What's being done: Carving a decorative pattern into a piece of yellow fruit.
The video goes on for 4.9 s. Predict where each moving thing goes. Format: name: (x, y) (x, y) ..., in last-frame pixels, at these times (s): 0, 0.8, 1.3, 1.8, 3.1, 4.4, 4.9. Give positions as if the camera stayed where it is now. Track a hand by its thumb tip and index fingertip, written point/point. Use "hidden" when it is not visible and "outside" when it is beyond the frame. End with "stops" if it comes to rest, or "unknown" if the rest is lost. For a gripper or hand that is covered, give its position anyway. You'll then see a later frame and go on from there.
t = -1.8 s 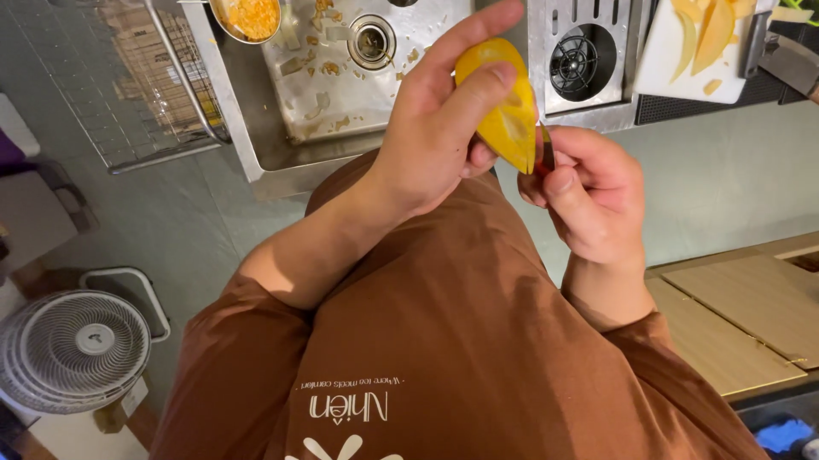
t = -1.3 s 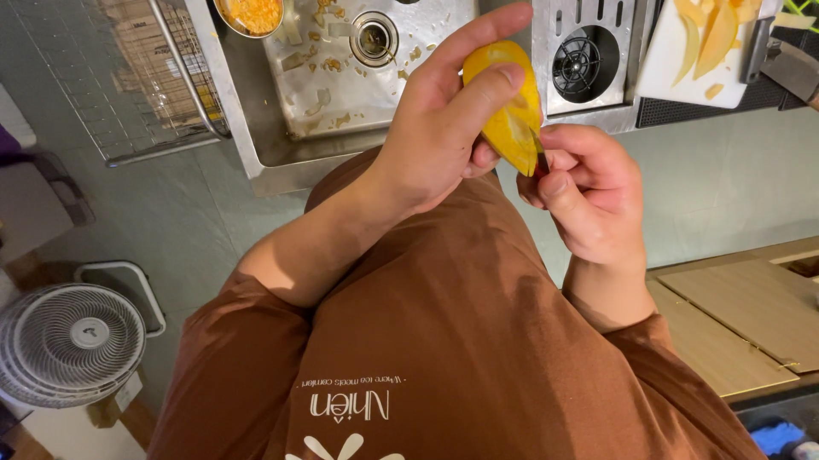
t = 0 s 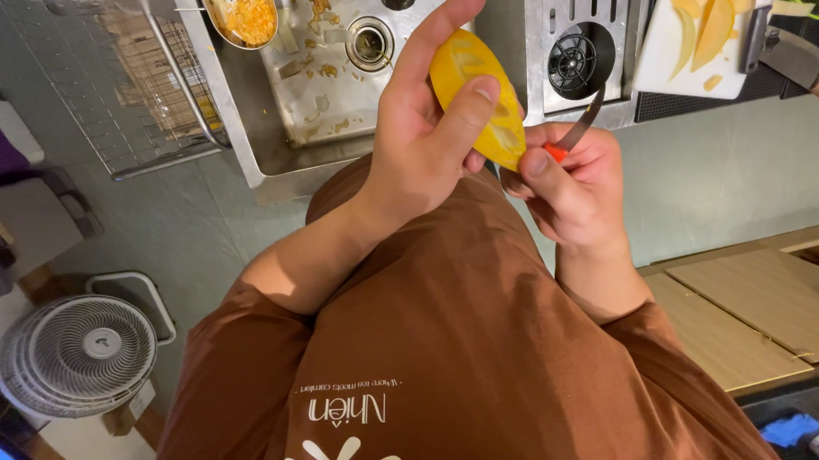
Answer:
leaf-shaped yellow fruit piece: (480, 98) (481, 101) (469, 91) (463, 85) (471, 96) stops
small red-handled carving knife: (569, 138) (572, 141) (591, 111) (553, 135) (516, 149) (522, 146) (526, 145)
left hand: (488, 93)/(476, 3) (485, 95)/(479, 7) (470, 83)/outside (457, 64)/outside (467, 71)/(462, 13) (473, 75)/(461, 8) (476, 85)/(461, 8)
right hand: (533, 160)/(512, 153) (532, 161)/(514, 155) (545, 130)/(548, 132) (555, 150)/(538, 98) (519, 162)/(519, 124) (534, 162)/(529, 127) (530, 157)/(537, 129)

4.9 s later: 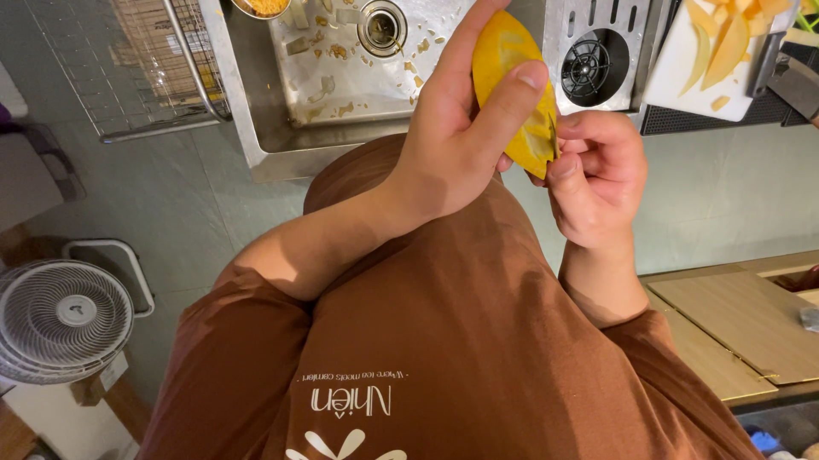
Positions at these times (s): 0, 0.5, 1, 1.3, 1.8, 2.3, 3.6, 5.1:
leaf-shaped yellow fruit piece: (517, 93) (517, 93) (522, 102) (518, 89) (517, 106) (522, 112) (510, 91) (517, 97)
small red-handled carving knife: (555, 148) (550, 152) (545, 160) (549, 149) (540, 149) (536, 154) (533, 159) (540, 153)
left hand: (525, 81)/(511, 0) (509, 64)/outside (520, 72)/(531, 10) (504, 65)/outside (511, 61)/(552, 18) (521, 74)/(553, 20) (495, 51)/(517, 3) (504, 73)/(515, 3)
right hand: (559, 161)/(568, 133) (556, 161)/(565, 134) (551, 161)/(571, 138) (556, 154)/(567, 124) (556, 166)/(548, 132) (548, 168)/(551, 137) (536, 175)/(539, 123) (535, 163)/(561, 119)

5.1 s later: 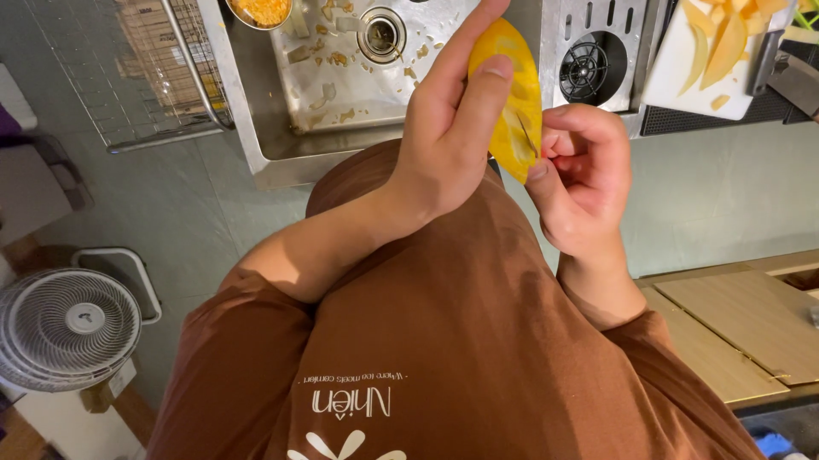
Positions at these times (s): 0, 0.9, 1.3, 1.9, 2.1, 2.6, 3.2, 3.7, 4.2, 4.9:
leaf-shaped yellow fruit piece: (512, 98) (505, 99) (498, 86) (498, 80) (506, 81) (500, 77) (500, 71) (507, 64) stops
small red-handled carving knife: (536, 153) (535, 154) (574, 113) (547, 122) (540, 120) (538, 112) (544, 99) (557, 95) (559, 90) (552, 96)
left hand: (499, 75)/(508, 5) (489, 73)/(505, 9) (492, 69)/outside (484, 59)/outside (486, 57)/outside (477, 57)/outside (485, 57)/outside (489, 52)/outside (499, 50)/outside (491, 52)/outside
right hand: (531, 164)/(556, 120) (531, 172)/(533, 147) (575, 130)/(560, 83) (548, 136)/(541, 93) (542, 136)/(537, 92) (546, 129)/(536, 84) (550, 111)/(552, 67) (566, 109)/(563, 65) (562, 98)/(572, 64) (558, 99)/(567, 65)

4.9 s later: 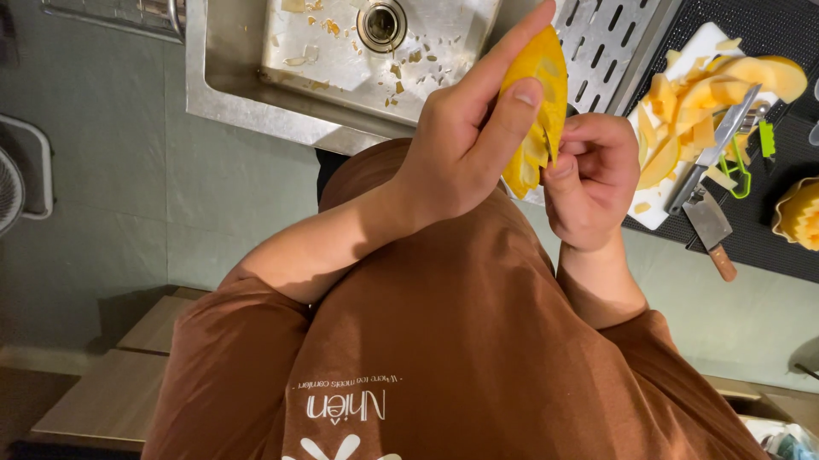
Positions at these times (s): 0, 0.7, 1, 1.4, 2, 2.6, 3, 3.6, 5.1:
leaf-shaped yellow fruit piece: (535, 110) (525, 114) (529, 122) (533, 129) (535, 134) (516, 116) (516, 117) (524, 122) (519, 117)
small red-handled carving knife: (552, 156) (558, 154) (549, 153) (548, 156) (541, 159) (524, 168) (536, 161) (534, 158) (572, 110)
left hand: (527, 99)/(544, 15) (517, 84)/(545, 28) (521, 91)/(555, 38) (529, 101)/(563, 43) (528, 106)/(566, 50) (503, 84)/(533, 32) (503, 81)/(532, 35) (512, 98)/(535, 36) (505, 93)/(532, 36)
right hand: (556, 160)/(573, 134) (570, 174)/(568, 132) (563, 173)/(555, 130) (555, 172)/(564, 136) (549, 171)/(553, 145) (531, 185)/(540, 135) (544, 176)/(549, 132) (537, 167)/(553, 132) (569, 131)/(581, 76)

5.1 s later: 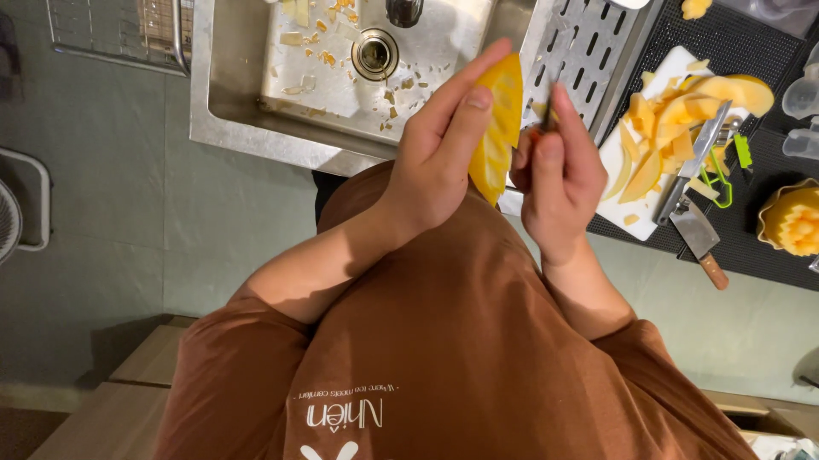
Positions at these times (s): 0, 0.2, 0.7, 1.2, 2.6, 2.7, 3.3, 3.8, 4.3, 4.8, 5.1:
leaf-shaped yellow fruit piece: (496, 128) (489, 115) (490, 118) (496, 125) (509, 132) (509, 131) (505, 127) (501, 127) (510, 137) stops
small red-handled carving knife: (548, 120) (555, 135) (527, 160) (518, 158) (523, 160) (524, 159) (528, 154) (536, 159) (528, 158) (530, 156) (523, 156)
left hand: (482, 105)/(504, 54) (477, 102)/(487, 41) (475, 103)/(485, 45) (482, 110)/(500, 56) (495, 121)/(515, 64) (495, 122)/(513, 65) (488, 120)/(505, 58) (483, 110)/(510, 57) (496, 123)/(522, 71) stops
right hand: (546, 140)/(554, 89) (558, 160)/(576, 99) (523, 176)/(536, 120) (509, 167)/(519, 131) (524, 167)/(544, 109) (527, 165)/(547, 105) (530, 162)/(542, 105) (544, 172)/(544, 131) (537, 167)/(545, 137) (534, 166)/(543, 140) (530, 167)/(535, 143)

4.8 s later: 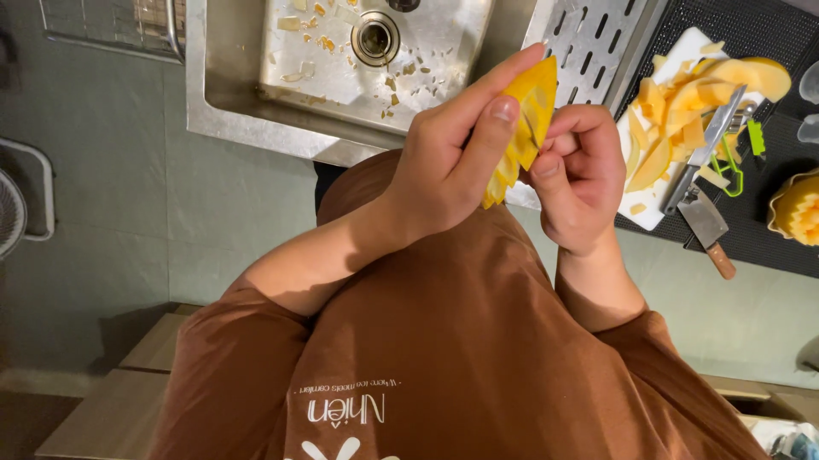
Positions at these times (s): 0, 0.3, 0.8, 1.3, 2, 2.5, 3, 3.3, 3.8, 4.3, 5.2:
leaf-shaped yellow fruit piece: (522, 129) (518, 129) (516, 122) (529, 128) (552, 151) (561, 145) (527, 126) (511, 114) (488, 106) (491, 102) (500, 102)
small red-handled carving knife: (539, 148) (532, 147) (526, 160) (536, 162) (548, 177) (556, 170) (533, 151) (525, 141) (511, 130) (513, 131) (533, 117)
left hand: (504, 114)/(536, 58) (502, 112)/(531, 56) (500, 101)/(522, 46) (514, 109)/(537, 54) (541, 136)/(570, 82) (547, 141)/(578, 78) (512, 122)/(527, 57) (494, 111)/(509, 46) (466, 97)/(480, 32) (477, 103)/(478, 31) (477, 73)/(511, 41)
right hand: (543, 159)/(553, 131) (538, 160)/(545, 134) (532, 171)/(543, 125) (543, 174)/(556, 132) (548, 189)/(576, 154) (552, 181)/(566, 153) (530, 163)/(539, 135) (531, 154)/(532, 125) (509, 144)/(522, 102) (514, 141)/(521, 107) (531, 136)/(534, 108)

